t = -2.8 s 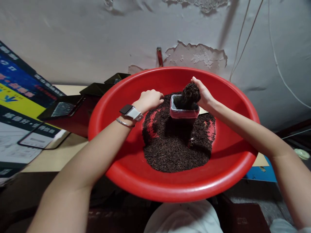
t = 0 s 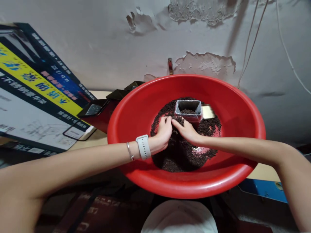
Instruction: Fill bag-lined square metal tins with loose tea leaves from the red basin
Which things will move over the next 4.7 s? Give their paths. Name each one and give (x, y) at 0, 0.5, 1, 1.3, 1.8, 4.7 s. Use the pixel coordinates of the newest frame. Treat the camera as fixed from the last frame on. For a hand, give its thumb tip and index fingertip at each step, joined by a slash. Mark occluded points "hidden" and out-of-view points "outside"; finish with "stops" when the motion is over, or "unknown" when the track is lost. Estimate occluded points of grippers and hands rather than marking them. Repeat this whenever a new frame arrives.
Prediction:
left hand: (170, 118)/(172, 119) (181, 86)/(183, 89) (184, 94)/(186, 94) (186, 97)/(189, 95) (186, 97)/(188, 92) (185, 151)/(181, 155)
right hand: (172, 120)/(171, 119) (186, 93)/(185, 90) (188, 97)/(188, 96) (187, 97)/(188, 97) (191, 100)/(188, 95) (186, 163)/(184, 159)

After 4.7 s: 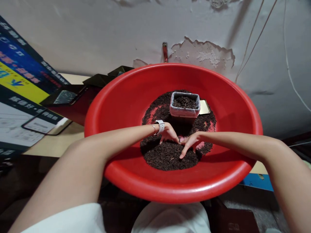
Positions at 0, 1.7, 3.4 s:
clear plastic liner bag: (185, 106) (185, 106) (185, 89)
left hand: (180, 147)/(175, 152) (189, 100)/(192, 91) unknown
right hand: (181, 160)/(179, 155) (203, 66)/(191, 80) (200, 80)/(205, 77)

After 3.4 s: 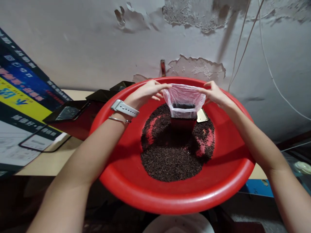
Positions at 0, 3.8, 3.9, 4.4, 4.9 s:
clear plastic liner bag: (184, 100) (187, 101) (188, 102) (187, 109) (190, 102)
right hand: (197, 92)/(201, 88) (196, 74)/(195, 79) (195, 82)/(195, 84) (204, 117)/(203, 123) (203, 105)/(201, 112)

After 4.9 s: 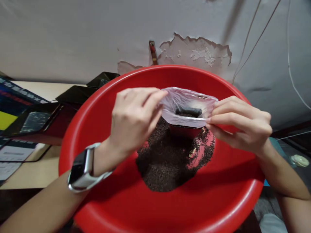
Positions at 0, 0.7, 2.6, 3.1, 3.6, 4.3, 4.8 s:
clear plastic liner bag: (188, 108) (190, 108) (190, 108) (185, 110) (192, 119) (196, 121) (194, 118)
black tin lid with gold inside: (205, 117) (205, 117) (205, 117) (205, 117) (205, 117) (201, 114) (199, 112)
left hand: (162, 105)/(168, 94) (156, 106)/(159, 105) (166, 120)/(166, 107) (200, 126)/(201, 108) (199, 108)/(196, 103) (198, 121)/(191, 126) (198, 118)/(197, 117)
right hand: (207, 125)/(204, 131) (146, 171)/(156, 156) (221, 87)/(216, 85) (189, 108)/(187, 104) (195, 112)/(184, 103) unknown

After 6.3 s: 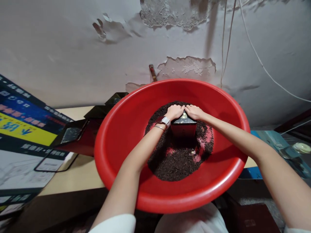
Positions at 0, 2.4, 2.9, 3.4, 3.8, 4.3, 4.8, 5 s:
red square metal tin: (184, 127) (269, 170) (271, 161) (271, 161) hidden hidden hidden hidden
black tin lid with gold inside: (185, 117) (271, 165) (273, 156) (273, 156) hidden hidden hidden hidden
red square metal tin: (78, 138) (78, 138) (78, 138) (78, 138) (83, 141) (11, 176) (174, 121) (183, 118)
black tin lid with gold inside: (71, 135) (71, 135) (71, 135) (71, 135) (48, 144) (2, 163) (172, 107) (183, 108)
left hand: (184, 106)/(181, 111) (265, 177)/(262, 171) (285, 205)/(288, 200) unknown
right hand: (184, 109)/(185, 111) (260, 166)/(281, 171) (283, 159)/(308, 163) (168, 96)/(157, 90) (75, 125)/(76, 124) (43, 157)/(42, 151) (173, 119)/(176, 110) (182, 122)/(183, 118)

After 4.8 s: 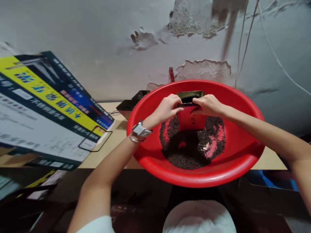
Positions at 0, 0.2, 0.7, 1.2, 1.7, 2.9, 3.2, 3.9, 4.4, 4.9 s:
red square metal tin: (191, 114) (197, 114) (194, 128) (193, 121) (193, 119) (192, 123) (193, 123) (192, 117) (192, 121) (192, 121)
black tin lid with gold inside: (190, 102) (198, 105) (193, 123) (193, 115) (193, 114) (191, 119) (191, 119) (192, 109) (193, 109) (195, 107)
left hand: (181, 107)/(180, 107) (189, 115)/(188, 115) (192, 134)/(185, 134) (187, 126)/(187, 126) (187, 124)/(187, 124) (188, 131)/(186, 128) (188, 130)/(186, 128) (186, 115)/(188, 107) (189, 113)/(192, 114) (187, 112)/(195, 112)
right hand: (191, 112)/(193, 105) (196, 117)/(197, 114) (194, 136)/(192, 133) (195, 125)/(193, 123) (196, 124)/(199, 121) (194, 123)/(194, 120) (194, 122)/(194, 119) (196, 113)/(197, 112) (197, 117)/(193, 118) (206, 98)/(202, 99)

